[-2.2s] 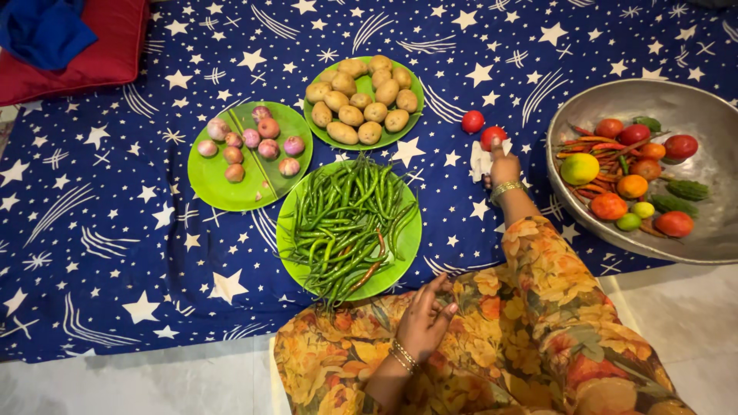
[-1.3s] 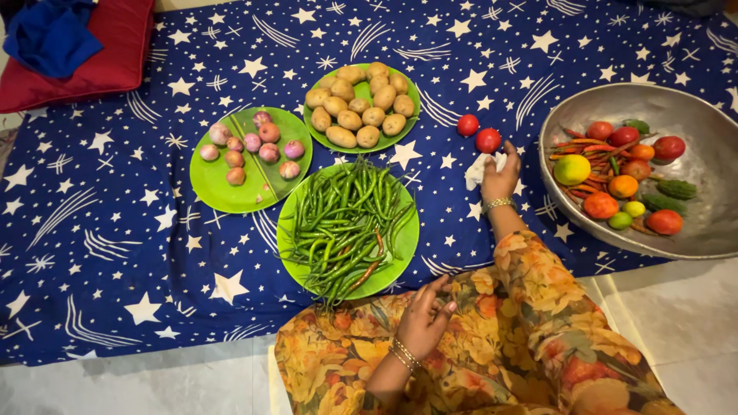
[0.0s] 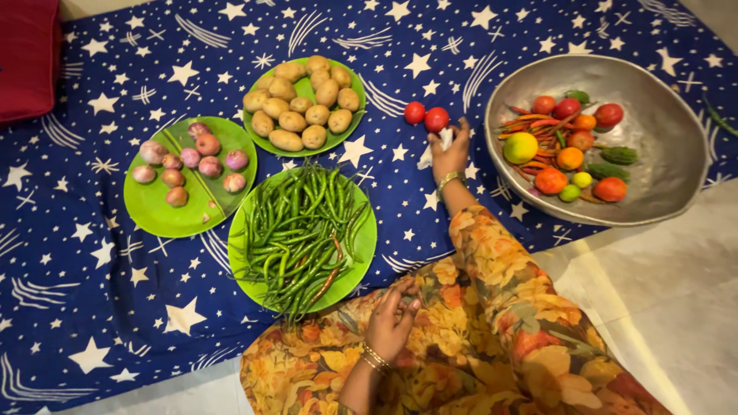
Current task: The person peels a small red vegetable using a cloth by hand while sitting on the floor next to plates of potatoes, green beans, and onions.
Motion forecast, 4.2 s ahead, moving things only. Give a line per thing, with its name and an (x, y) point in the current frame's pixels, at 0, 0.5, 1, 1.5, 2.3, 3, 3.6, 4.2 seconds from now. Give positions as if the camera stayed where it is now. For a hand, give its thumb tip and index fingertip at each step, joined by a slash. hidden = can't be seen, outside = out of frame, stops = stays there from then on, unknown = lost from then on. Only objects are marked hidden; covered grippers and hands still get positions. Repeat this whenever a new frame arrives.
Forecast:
white tissue cloth: (436, 148) (430, 187) (498, 207) (550, 232) (536, 169) (464, 240) (406, 296) (418, 293)
large metal bowl of vegetables: (597, 138) (597, 138) (597, 138) (583, 143) stops
red tomato: (566, 108) (566, 108) (566, 108) (566, 108) (566, 108) (475, 210) (405, 288) (397, 334)
left hand: (418, 302)/(412, 280) (419, 309)/(414, 288) (414, 307)/(412, 291) (413, 306)/(410, 290) (420, 306)/(417, 290) (421, 313)/(420, 298) (393, 298)/(388, 273) (399, 314)/(397, 296)
right hand: (430, 138)/(463, 119) (429, 192)/(432, 181) (491, 207)/(525, 181) (561, 209)/(561, 207) (535, 149)/(537, 138) (494, 168)/(515, 145) (407, 261)/(400, 270) (419, 261)/(411, 270)

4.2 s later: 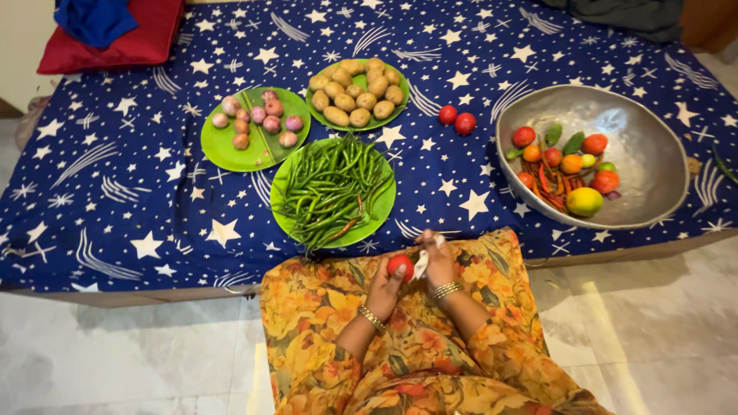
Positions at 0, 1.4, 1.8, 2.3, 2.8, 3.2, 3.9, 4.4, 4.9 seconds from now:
white tissue cloth: (422, 262) (426, 262) (436, 238) (417, 244) (416, 260) (415, 272) hidden hidden (422, 264)
red tomato: (400, 267) (403, 245) (406, 250) (403, 246) (410, 249) (403, 249) (410, 250) stops
left hand: (404, 265)/(404, 255) (417, 264)/(404, 236) (422, 271)/(411, 239) (411, 266)/(407, 240) stops
right hand: (428, 233)/(420, 241) (429, 227)/(416, 239) (427, 229)/(423, 242) (402, 247)/(402, 244) (422, 231)/(415, 251) (404, 246)/(399, 247) (422, 233)/(411, 254) (413, 239)/(407, 250) (423, 231)/(413, 240)

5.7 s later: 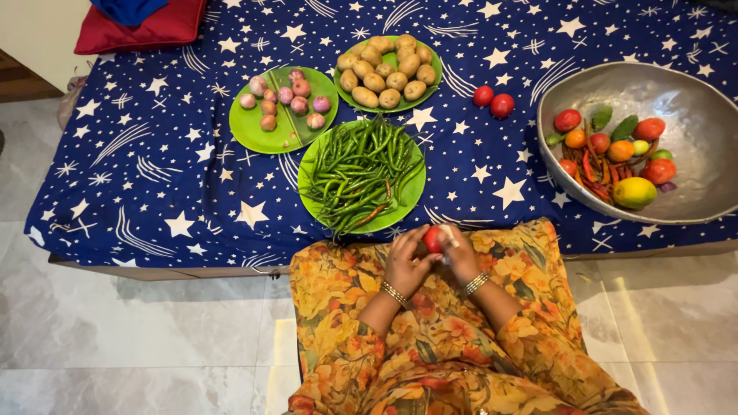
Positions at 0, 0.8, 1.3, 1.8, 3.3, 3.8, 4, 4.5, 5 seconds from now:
white tissue cloth: (444, 237) (445, 255) (448, 255) (447, 240) (451, 251) (451, 234) (451, 254) (448, 239) (449, 249)
right hand: (436, 236)/(436, 231) (446, 228)/(435, 235) (454, 222)/(438, 240) (440, 232)/(432, 232) (455, 219)/(443, 233) (443, 230)/(438, 232) (460, 221)/(442, 235) (431, 238)/(431, 229) (456, 221)/(442, 230)

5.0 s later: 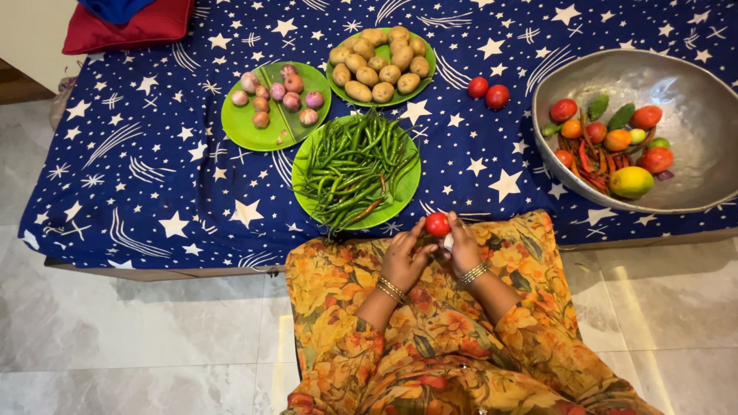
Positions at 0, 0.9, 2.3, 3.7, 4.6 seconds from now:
white tissue cloth: (447, 242) (447, 240) (450, 239) (443, 187) (443, 193)
red tomato: (437, 224) (436, 223) (446, 219) (444, 198) (444, 204)
left hand: (433, 247)/(423, 217) (432, 246)/(423, 216) (436, 250)/(435, 221) (437, 212)/(431, 191) (444, 217)/(433, 189)
right hand: (453, 213)/(439, 223) (454, 213)/(439, 222) (461, 209)/(446, 214) (456, 178)/(437, 191) (455, 181)/(438, 195)

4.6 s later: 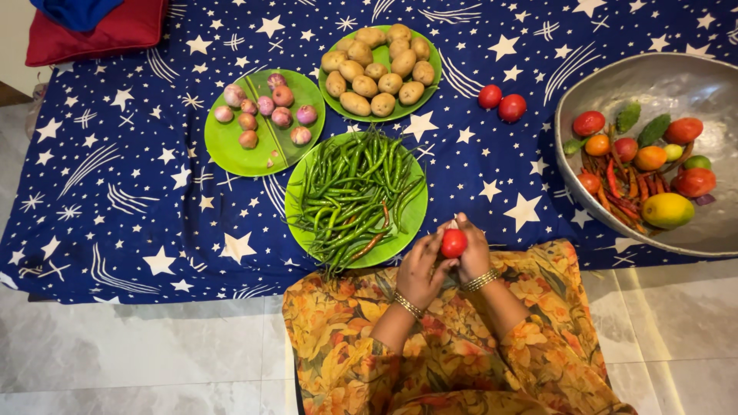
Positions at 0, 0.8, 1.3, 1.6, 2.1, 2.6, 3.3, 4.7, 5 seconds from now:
white tissue cloth: (452, 226) (452, 228) (453, 229) (451, 229) (449, 230) hidden hidden (446, 261) (444, 255)
red tomato: (453, 242) (447, 238) (441, 236) (440, 240) (442, 238) (442, 242) (445, 242) (438, 243) (436, 242)
left hand: (455, 260)/(442, 229) (448, 255)/(437, 228) (441, 254)/(434, 224) (450, 255)/(431, 221) (440, 255)/(431, 223) (451, 256)/(435, 223) (454, 258)/(436, 223) (445, 255)/(431, 223) (448, 253)/(430, 222)
right hand: (465, 214)/(446, 227) (461, 219)/(440, 229) (444, 226)/(433, 227) (450, 220)/(441, 231) (433, 238)/(431, 228) (450, 220)/(437, 232) (453, 219)/(441, 231) (445, 224)/(429, 233) (443, 226)/(430, 232)

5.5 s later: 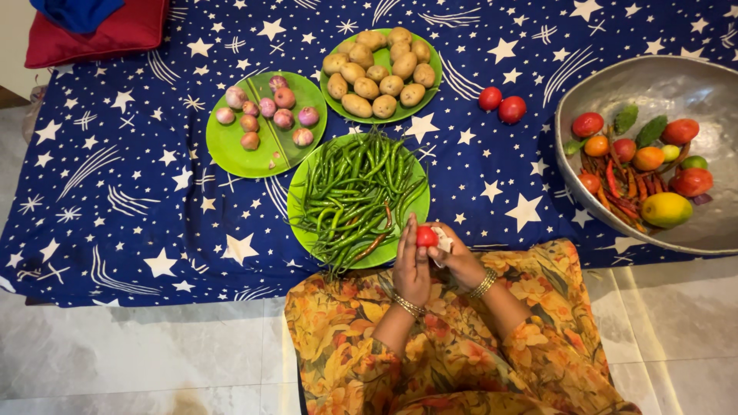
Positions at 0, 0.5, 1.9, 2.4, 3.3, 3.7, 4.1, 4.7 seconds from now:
white tissue cloth: (441, 244) (508, 188) (476, 123) (477, 119) (476, 114) (478, 114) (480, 118) (486, 143)
red tomato: (426, 236) (502, 173) (469, 107) (467, 97) stops
left hand: (424, 246)/(413, 216) (451, 253)/(436, 221) (449, 255)/(446, 232) (448, 253)/(448, 232) (448, 257)/(447, 235) (449, 257)/(449, 235) stops
right hand: (431, 246)/(425, 228) (498, 174)/(501, 171) (468, 123)/(483, 101) (467, 119)/(482, 95) (469, 113)/(481, 90) (471, 114)/(486, 86) (472, 118)/(500, 89) (475, 143)/(509, 112)

